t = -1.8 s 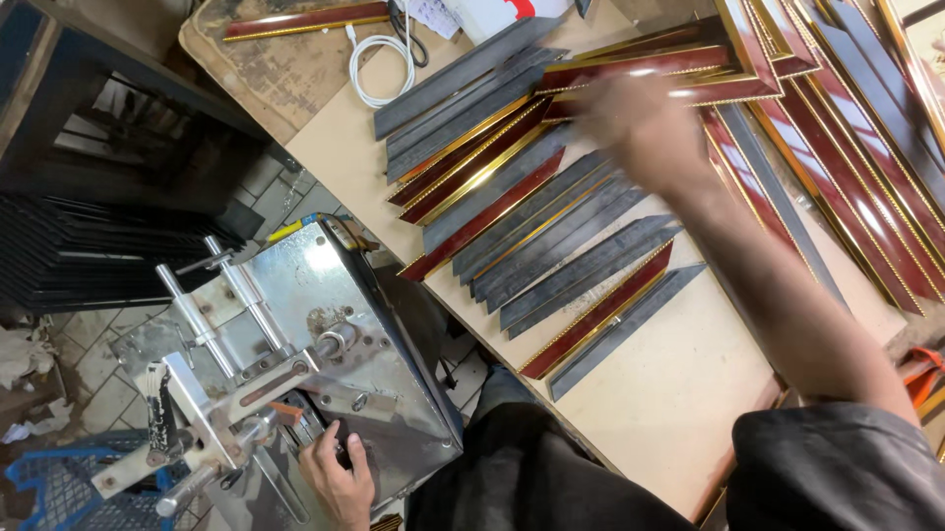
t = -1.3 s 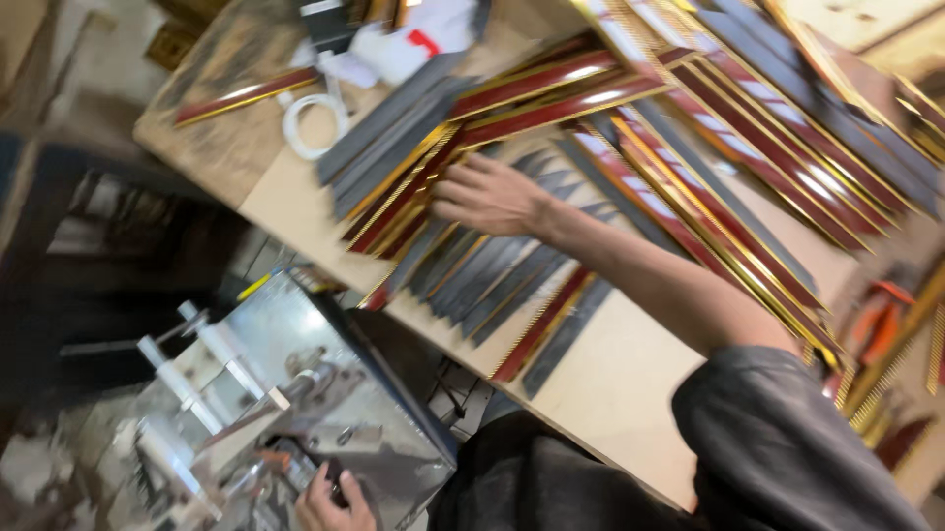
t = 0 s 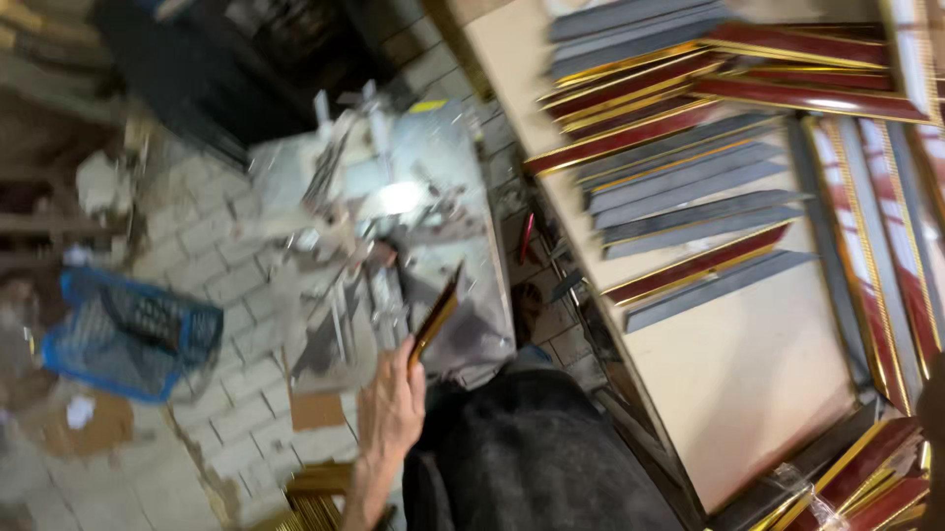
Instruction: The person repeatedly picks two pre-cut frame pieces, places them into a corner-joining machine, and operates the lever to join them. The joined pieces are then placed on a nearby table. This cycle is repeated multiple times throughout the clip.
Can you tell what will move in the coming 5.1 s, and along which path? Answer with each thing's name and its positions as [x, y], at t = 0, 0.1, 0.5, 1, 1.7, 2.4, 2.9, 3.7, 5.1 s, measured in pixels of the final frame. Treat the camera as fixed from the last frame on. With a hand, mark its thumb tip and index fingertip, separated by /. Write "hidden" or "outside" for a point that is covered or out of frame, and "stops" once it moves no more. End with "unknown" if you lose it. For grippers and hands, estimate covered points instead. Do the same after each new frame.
short red and gold frame piece: [434, 320] [417, 336] [361, 320] [363, 308] [364, 314] [373, 302] [378, 310] [369, 314] hidden
long red and gold frame piece: hidden hidden [488, 372] [488, 341] [459, 342] [459, 331] [458, 336] [449, 328] hidden
left hand: [420, 366]/[406, 338] [398, 387]/[388, 356] [360, 363]/[342, 336] [379, 320]/[355, 303] [373, 330]/[360, 304] [388, 319]/[370, 298] [392, 326]/[373, 303] [386, 323]/[367, 299] unknown

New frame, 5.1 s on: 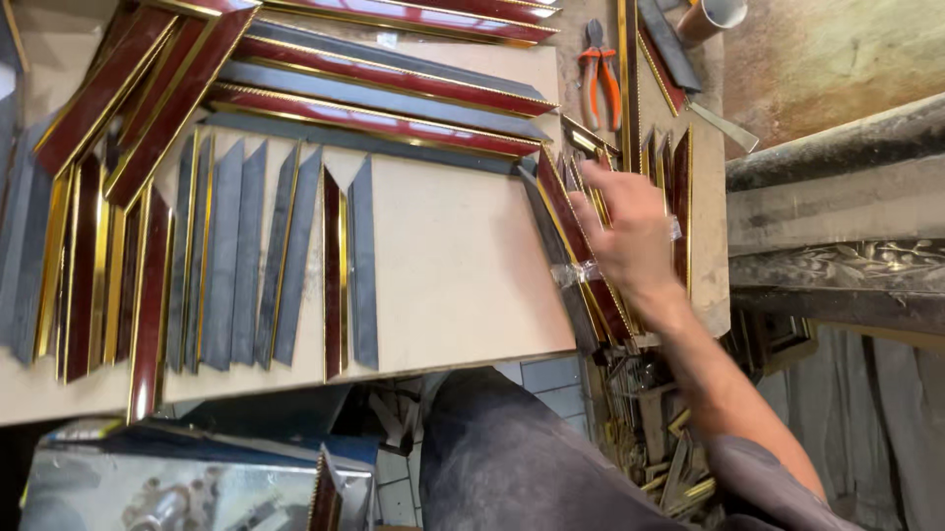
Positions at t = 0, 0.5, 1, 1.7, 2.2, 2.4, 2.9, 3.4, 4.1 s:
short red and gold frame piece: [594, 207] [638, 193] [534, 216] [296, 492] [274, 488] [279, 484] [289, 487] [279, 507] [279, 506]
right hand: [573, 201]/[585, 168] [635, 207]/[637, 216] [528, 240]/[515, 178] [363, 476]/[323, 482] [309, 477]/[279, 481] [299, 482]/[270, 482] [287, 501]/[269, 484] [284, 514]/[246, 509] [283, 516]/[243, 508]

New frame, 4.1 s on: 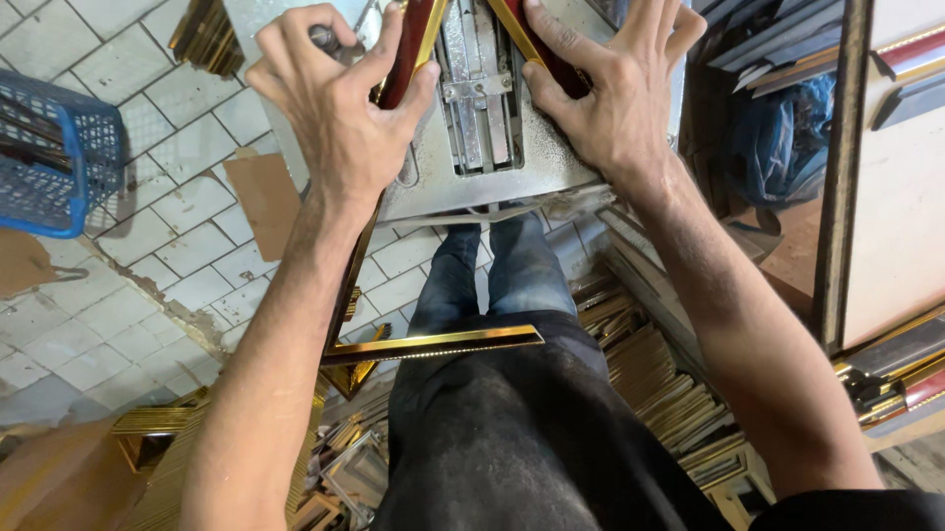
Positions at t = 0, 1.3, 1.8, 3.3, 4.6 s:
long red and gold frame piece: [376, 140] [392, 168] [404, 151] outside outside
short red and gold frame piece: [558, 66] [546, 57] [547, 53] outside outside
left hand: [427, 81]/[401, 20] [448, 86]/[417, 32] [446, 82]/[414, 31] [454, 109]/[427, 77] [405, 99]/[390, 83]
right hand: [530, 75]/[539, 10] [533, 90]/[542, 23] [535, 81]/[544, 18] outside outside

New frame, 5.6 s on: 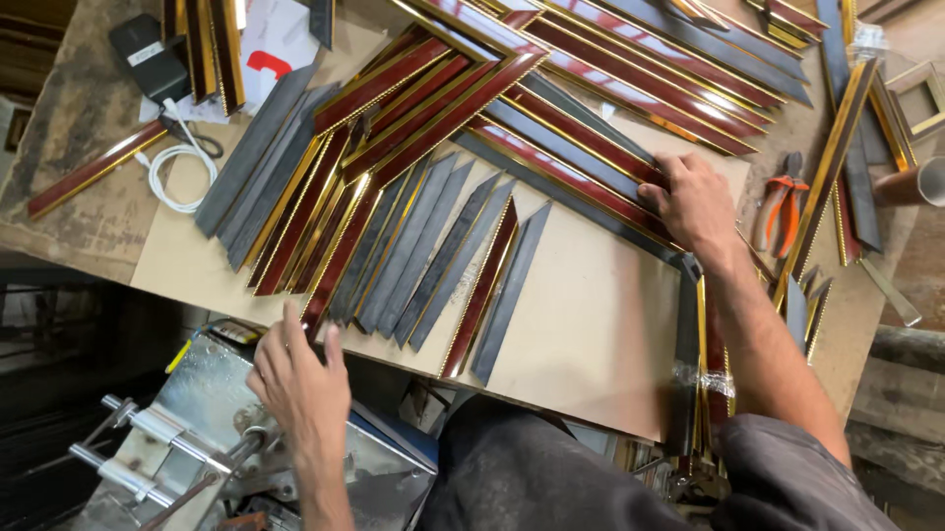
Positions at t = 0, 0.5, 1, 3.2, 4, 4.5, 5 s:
short red and gold frame piece: [338, 263] [330, 274] [329, 462] outside outside outside outside
long red and gold frame piece: [620, 155] [676, 156] [700, 250] hidden hidden [391, 433] [388, 463]
left hand: [332, 343]/[295, 320] [312, 341]/[296, 331] [364, 493]/[344, 471] outside [301, 527]/outside [300, 530]/outside [314, 530]/outside
right hand: [641, 182]/[659, 151] [707, 183]/[711, 168] [676, 280]/[664, 250] unknown

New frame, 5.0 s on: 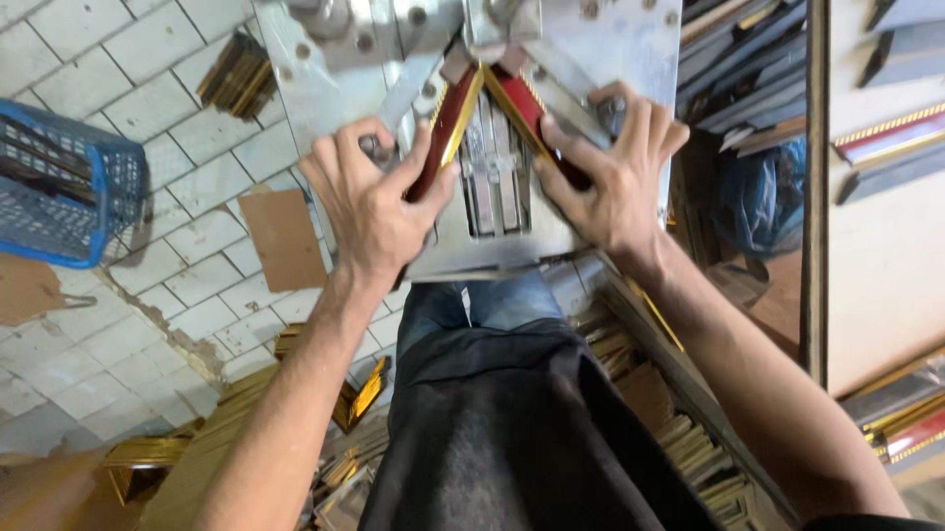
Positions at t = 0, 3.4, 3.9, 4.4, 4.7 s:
short red and gold frame piece: [437, 148] [320, 439] [346, 398] [412, 372] [423, 375]
long red and gold frame piece: [583, 192] [309, 354] [336, 234] [364, 218] [372, 224]
short red and gold frame piece: hidden hidden [622, 159] [582, 141] [577, 129]
left hand: [457, 173]/[430, 136] [296, 352]/[275, 334] [360, 239]/[352, 191] [398, 208]/[367, 167] [411, 207]/[379, 168]

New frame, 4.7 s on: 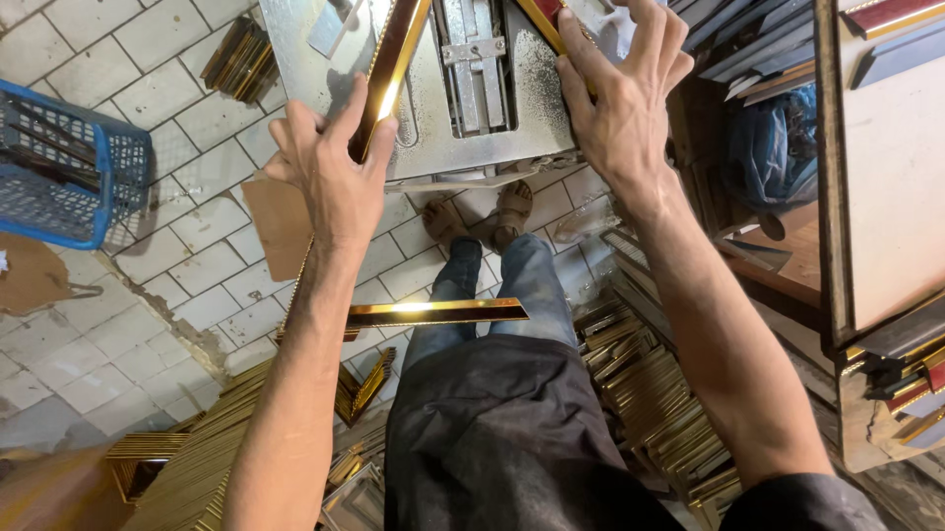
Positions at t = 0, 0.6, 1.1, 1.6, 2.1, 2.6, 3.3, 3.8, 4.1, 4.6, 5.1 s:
short red and gold frame piece: [413, 313] [427, 318] [426, 315] [429, 324] [430, 321] [431, 318] [425, 324] outside hidden hidden hidden
long red and gold frame piece: [359, 148] [379, 122] [387, 110] [390, 110] [397, 114] [395, 104] [390, 126] outside outside outside outside
short red and gold frame piece: [569, 41] [558, 49] [543, 49] [535, 38] [532, 55] [530, 44] [531, 69] [698, 210] outside outside outside
left hand: [399, 131]/[366, 86] [433, 51]/[408, 15] [435, 58]/[410, 2] [440, 57]/[410, 8] [446, 76]/[413, 28] [443, 64]/[413, 13] [360, 205]/[317, 184] [359, 81]/[312, 6] [446, 102]/[423, 66] [431, 126]/[420, 101] [407, 109]/[396, 96]
right hand: [573, 78]/[571, 39] [542, 57]/[546, 18] [538, 70]/[541, 13] [532, 64]/[539, 13] [525, 83]/[535, 31] [527, 65]/[535, 16] [532, 99]/[562, 19] [872, 98]/outside outside outside outside

